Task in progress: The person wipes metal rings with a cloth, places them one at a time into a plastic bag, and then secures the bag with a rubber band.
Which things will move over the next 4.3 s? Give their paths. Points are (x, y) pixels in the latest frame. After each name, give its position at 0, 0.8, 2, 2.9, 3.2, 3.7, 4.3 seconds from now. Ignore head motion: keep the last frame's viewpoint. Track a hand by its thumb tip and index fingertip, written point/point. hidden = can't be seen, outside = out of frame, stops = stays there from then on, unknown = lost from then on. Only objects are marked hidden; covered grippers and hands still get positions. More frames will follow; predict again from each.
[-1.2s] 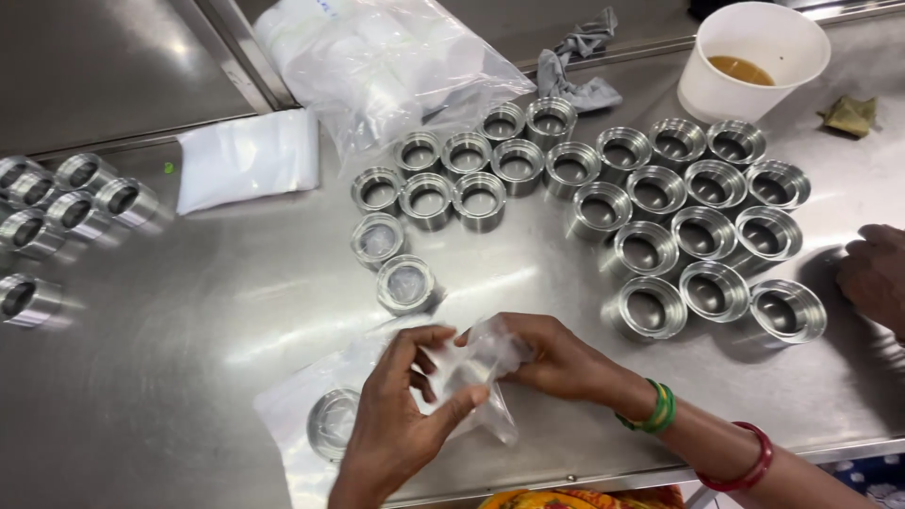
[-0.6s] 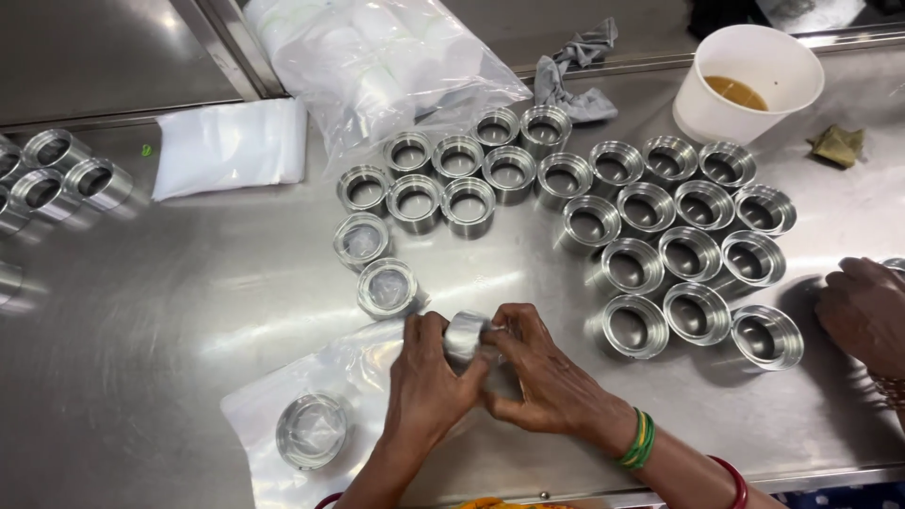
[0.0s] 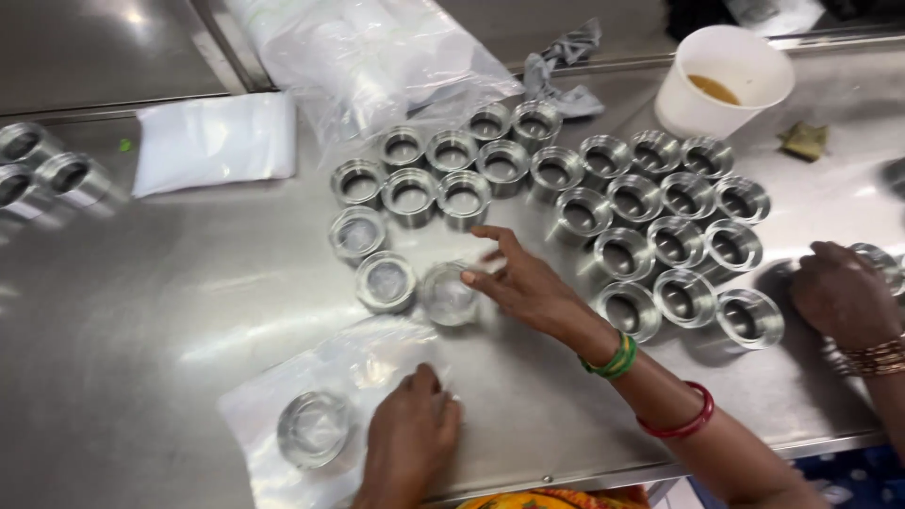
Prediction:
metal ring: (624, 312) (573, 350) (468, 358) (506, 327) (495, 284) stops
metal ring: (622, 254) (622, 254) (622, 254) (622, 254) (612, 248) (527, 363) (423, 375)
small clear plastic bag: hidden (406, 386) (505, 404) (503, 330) (494, 286) stops
small clear plastic bag: hidden hidden hidden hidden (435, 406) (440, 400) (430, 377)
left hand: (448, 402)/(431, 386) (440, 389)/(435, 396) (456, 388)/(445, 344) (470, 412)/(454, 381) (432, 420)/(427, 414) (443, 387)/(435, 397) (394, 378)/(397, 398)
right hand: (472, 274)/(480, 247) (548, 386)/(566, 309) (498, 399)/(489, 394) (511, 302)/(521, 275) (570, 269)/(606, 197) (495, 395)/(519, 309) (442, 416)/(441, 339)

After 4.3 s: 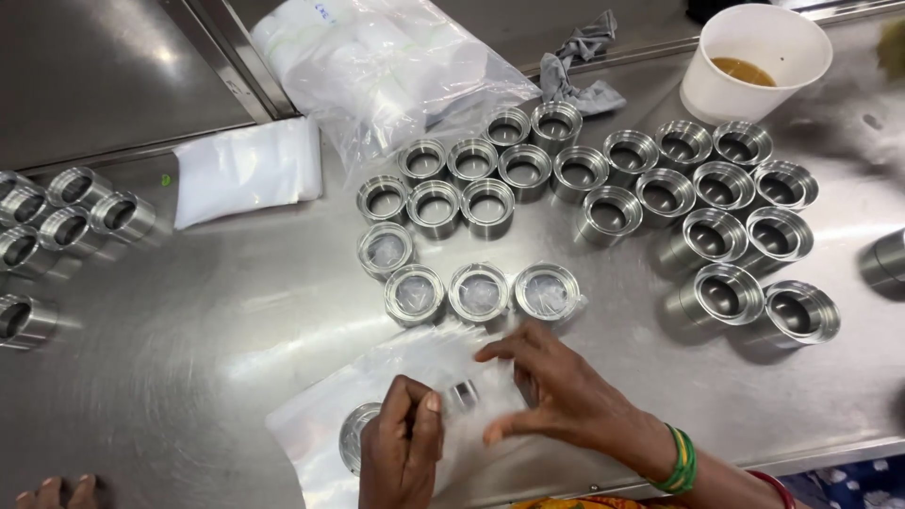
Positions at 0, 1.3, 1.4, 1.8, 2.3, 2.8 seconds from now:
metal ring: (467, 394) (462, 298) (408, 269) (379, 246) stops
metal ring: (609, 215) (609, 215) (609, 215) (609, 215) (610, 284) (491, 415)
small clear plastic bag: (474, 396) (461, 298) (408, 269) (379, 246) stops
small clear plastic bag: hidden hidden hidden hidden (486, 400) (481, 430)
left hand: (437, 398)/(441, 417) (540, 441)/(503, 387) (532, 443)/(508, 393) (495, 401)/(483, 397) (502, 412)/(489, 413) (462, 402)/(460, 411)
right hand: (489, 435)/(483, 356) (451, 290)/(455, 295) (403, 249)/(421, 261) (432, 229)/(447, 211) (577, 305)/(581, 252) (480, 405)/(494, 349)

